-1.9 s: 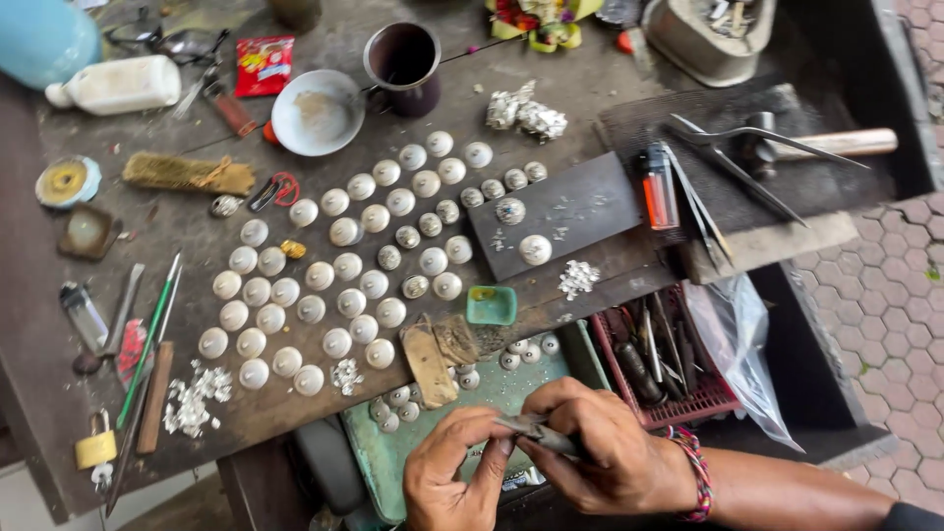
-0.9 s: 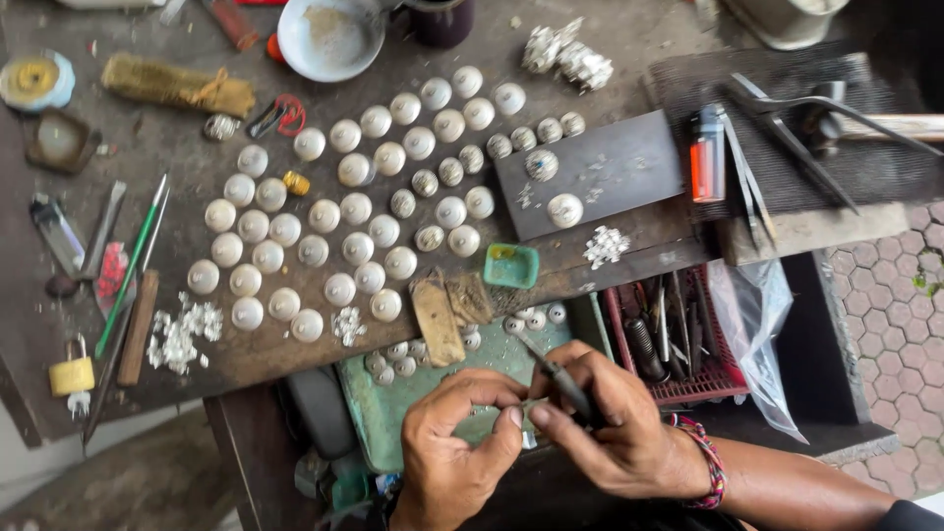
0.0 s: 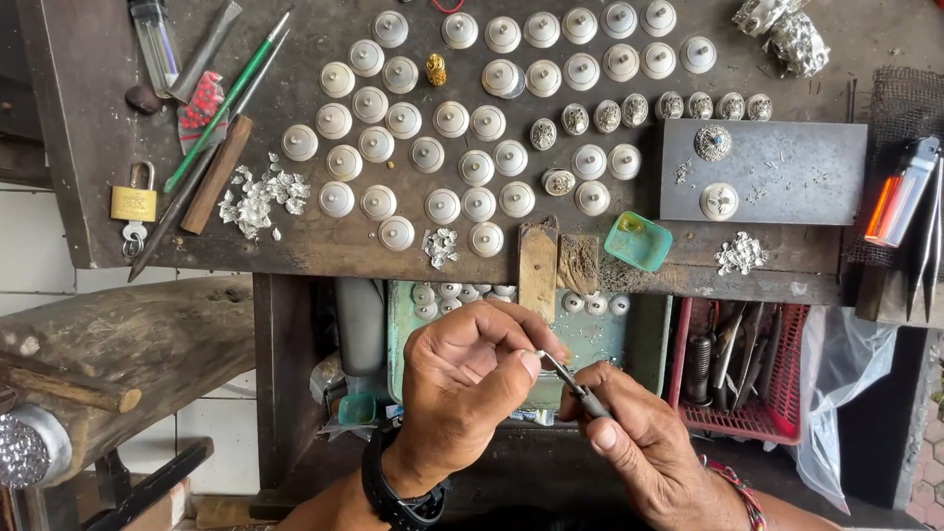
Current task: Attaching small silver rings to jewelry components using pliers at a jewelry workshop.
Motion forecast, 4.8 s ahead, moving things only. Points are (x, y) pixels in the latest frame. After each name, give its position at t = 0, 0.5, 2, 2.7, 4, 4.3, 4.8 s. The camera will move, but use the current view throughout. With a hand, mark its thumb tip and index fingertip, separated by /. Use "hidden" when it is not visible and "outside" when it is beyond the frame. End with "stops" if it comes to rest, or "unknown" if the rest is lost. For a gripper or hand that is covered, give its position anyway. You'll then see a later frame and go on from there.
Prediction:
grey metal pliers: (587, 400) (585, 398) (621, 398) (676, 376) (592, 397) stops
tiny silver piece: (541, 354) (542, 354) (548, 364) (598, 394) (539, 356) stops
left hand: (534, 356)/(528, 367) (535, 356)/(527, 366) (547, 365)/(543, 373) (587, 395)/(579, 403) (533, 352)/(528, 365) stops
right hand: (600, 426)/(564, 425) (599, 424)/(561, 420) (615, 423)/(606, 423) (624, 384)/(658, 390) (608, 424)/(572, 431) (604, 424)/(571, 429) (600, 425)/(600, 432)

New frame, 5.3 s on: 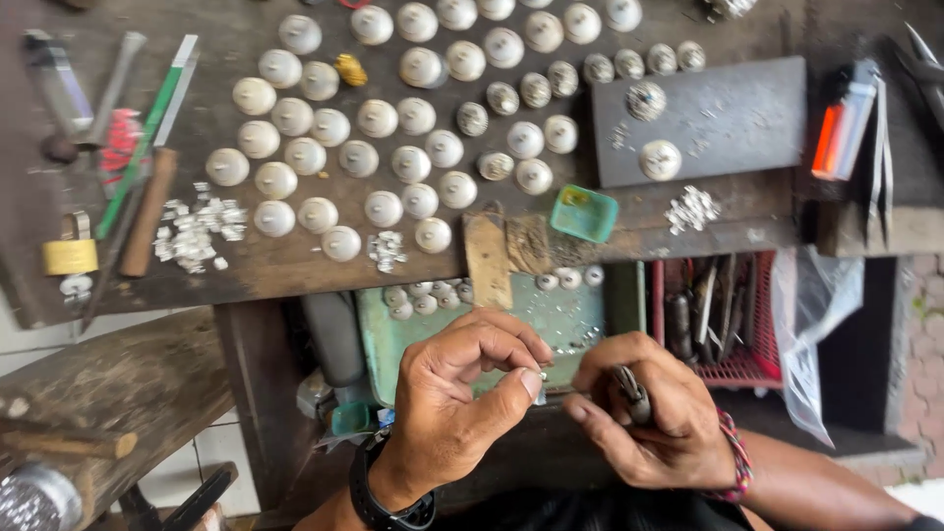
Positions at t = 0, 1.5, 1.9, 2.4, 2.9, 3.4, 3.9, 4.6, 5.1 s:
grey metal pliers: (634, 394) (556, 387) (545, 386) (547, 386) (551, 388) (652, 401) (644, 377) (557, 389) (548, 390)
tiny silver piece: (541, 375) (493, 347) (491, 345) (491, 346) (495, 348) (572, 383) (585, 379) (496, 353) (493, 347)
left hand: (534, 373)/(534, 379) (485, 353)/(486, 358) (482, 353)/(483, 361) (481, 351)/(481, 359) (484, 353)/(484, 361) (562, 382)/(559, 388) (579, 375)/(576, 376) (487, 355)/(487, 359) (481, 350)/(484, 357)
right hand: (575, 403)/(629, 413) (566, 419)/(547, 418) (555, 418)/(533, 415) (553, 416)/(542, 418) (555, 415)/(562, 419) (588, 393)/(647, 403) (594, 378)/(630, 390) (566, 422)/(540, 418) (555, 419)/(535, 415)

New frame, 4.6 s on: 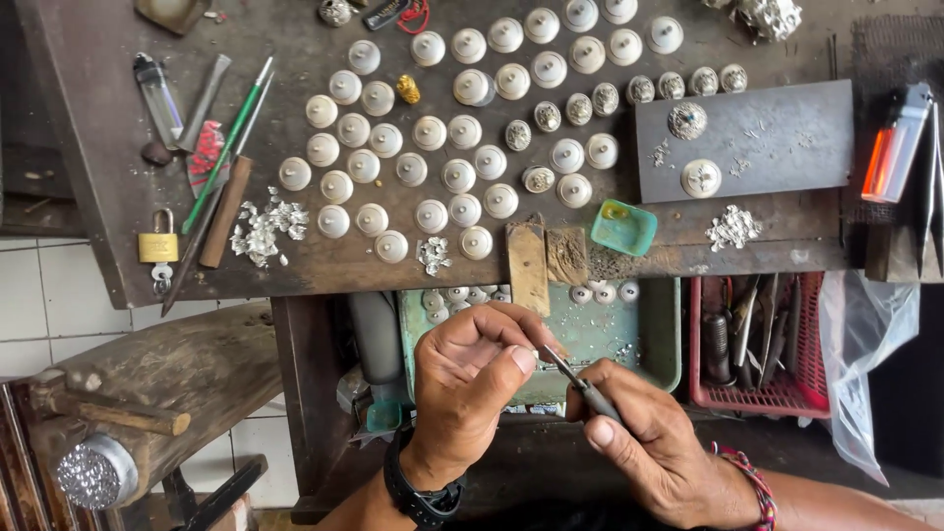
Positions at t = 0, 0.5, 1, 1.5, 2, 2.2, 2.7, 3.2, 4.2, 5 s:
grey metal pliers: (592, 394) (583, 394) (584, 393) (659, 405) (643, 425) (648, 398) (835, 253) (840, 240) (819, 286) (814, 268)
tiny silver piece: (535, 353) (531, 348) (532, 350) (565, 374) hidden hidden hidden hidden hidden hidden
left hand: (526, 354)/(526, 358) (521, 349)/(523, 356) (524, 350)/(524, 358) (563, 369)/(560, 381) (597, 377)/(600, 387) (608, 366)/(612, 382) (585, 358)/(579, 338) (602, 372)/(587, 370) (542, 318)/(533, 320) (451, 278)/(458, 269)
right hand: (600, 424)/(573, 422) (589, 421)/(567, 419) (588, 421)/(585, 423) (614, 418)/(645, 415) (691, 440)/(674, 418) (690, 412)/(677, 399) (779, 249)/(797, 243) (792, 235)/(803, 236) (744, 264)/(755, 260) (729, 255)/(757, 314)

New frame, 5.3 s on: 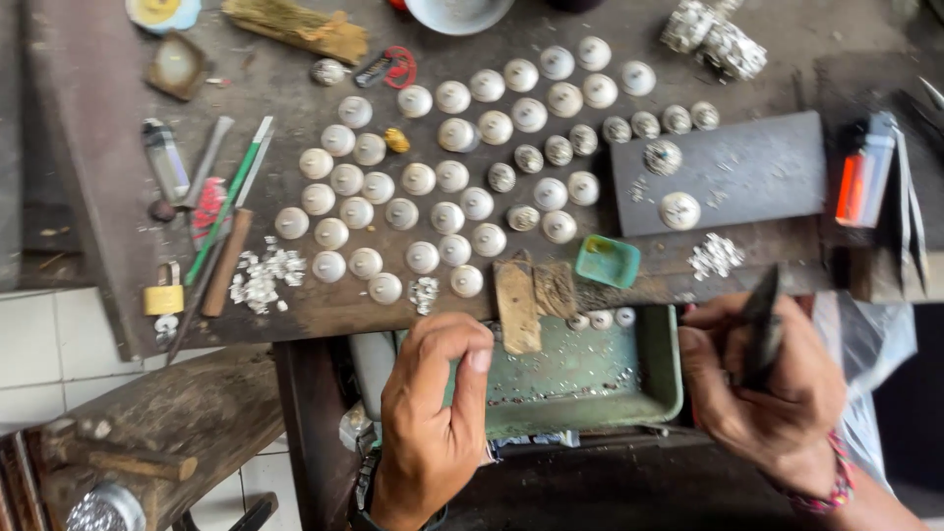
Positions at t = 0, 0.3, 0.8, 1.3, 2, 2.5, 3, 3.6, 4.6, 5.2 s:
grey metal pliers: (761, 332) (679, 382) (665, 419) (664, 374) (663, 387) (671, 398) (680, 396) (588, 429) (573, 431) (590, 432)
tiny silver piece: hidden hidden (598, 408) (606, 417) (603, 422) (604, 423) (597, 420) (523, 396) stops
left hand: (476, 353)/(485, 346) (573, 396)/(585, 396) (585, 407)/(573, 396) (597, 413)/(595, 410) (593, 419)/(591, 430) (594, 419)/(590, 427) (589, 418)/(591, 425) (513, 397)/(516, 410) stops
right hand: (689, 327)/(737, 376) (618, 401)/(634, 397) (613, 417)/(657, 425) (615, 413)/(665, 427) (611, 424)/(659, 431) (613, 429)/(666, 441) (608, 418)/(656, 435) (595, 459)/(573, 454) (575, 459)/(566, 462) (587, 465)/(586, 462)

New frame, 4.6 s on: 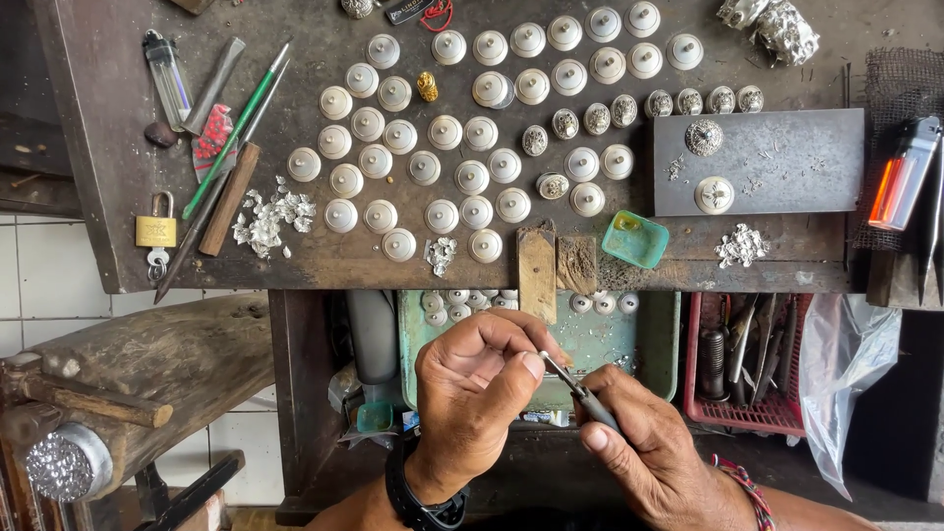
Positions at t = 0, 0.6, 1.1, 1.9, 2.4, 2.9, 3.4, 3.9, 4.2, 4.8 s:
grey metal pliers: (590, 403) (607, 405) (664, 369) (612, 393) (593, 394) (592, 394) (593, 392) (626, 390) (694, 415) (683, 397)
tiny silver piece: (543, 354) (547, 359) (602, 399) (544, 359) (525, 362) (525, 362) (526, 361) (539, 362) (617, 398) (621, 395)
left hand: (534, 357)/(534, 369) (541, 360)/(542, 367) (594, 398)/(594, 405) (535, 358)/(532, 372) (519, 363)/(509, 375) (520, 363)/(510, 375) (521, 362)/(508, 373) (530, 359)/(524, 375) (609, 394)/(601, 401) (618, 390)/(607, 395)
right hand: (594, 429)/(577, 433) (605, 436)/(597, 435) (619, 385)/(663, 407) (618, 418)/(605, 431) (603, 420)/(587, 426) (601, 422)/(603, 429) (603, 421)/(604, 422) (616, 415)/(647, 422) (630, 416)/(687, 392) (631, 399)/(683, 421)

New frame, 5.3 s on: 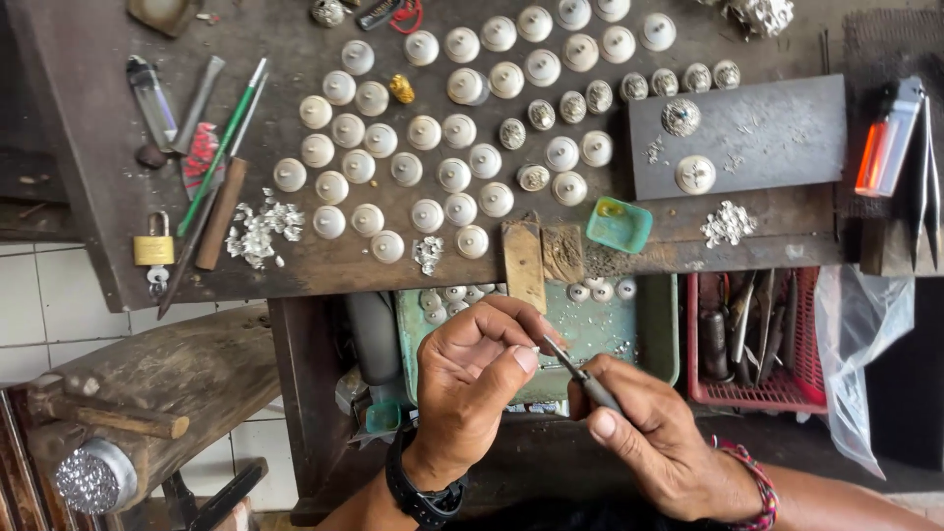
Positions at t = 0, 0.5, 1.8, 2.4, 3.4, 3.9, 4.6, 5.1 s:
grey metal pliers: (593, 388) (579, 390) (691, 407) (681, 381) (585, 391) (582, 390) (581, 390) (664, 417)
tiny silver piece: (535, 350) (526, 345) (597, 385) (623, 384) (525, 345) (526, 345) (526, 345) (598, 389)
left hand: (528, 352)/(531, 360) (519, 349)/(518, 357) (587, 384)/(584, 395) (616, 382)/(611, 382) (521, 349)/(519, 357) (521, 349)/(518, 357) (523, 350)/(515, 358) (581, 390)/(579, 397)
right hand: (600, 417)/(581, 420) (587, 418)/(565, 421) (620, 400)/(700, 382) (633, 381)/(679, 404) (597, 422)/(568, 423) (592, 420)/(571, 421) (585, 417)/(604, 425) (634, 413)/(678, 424)

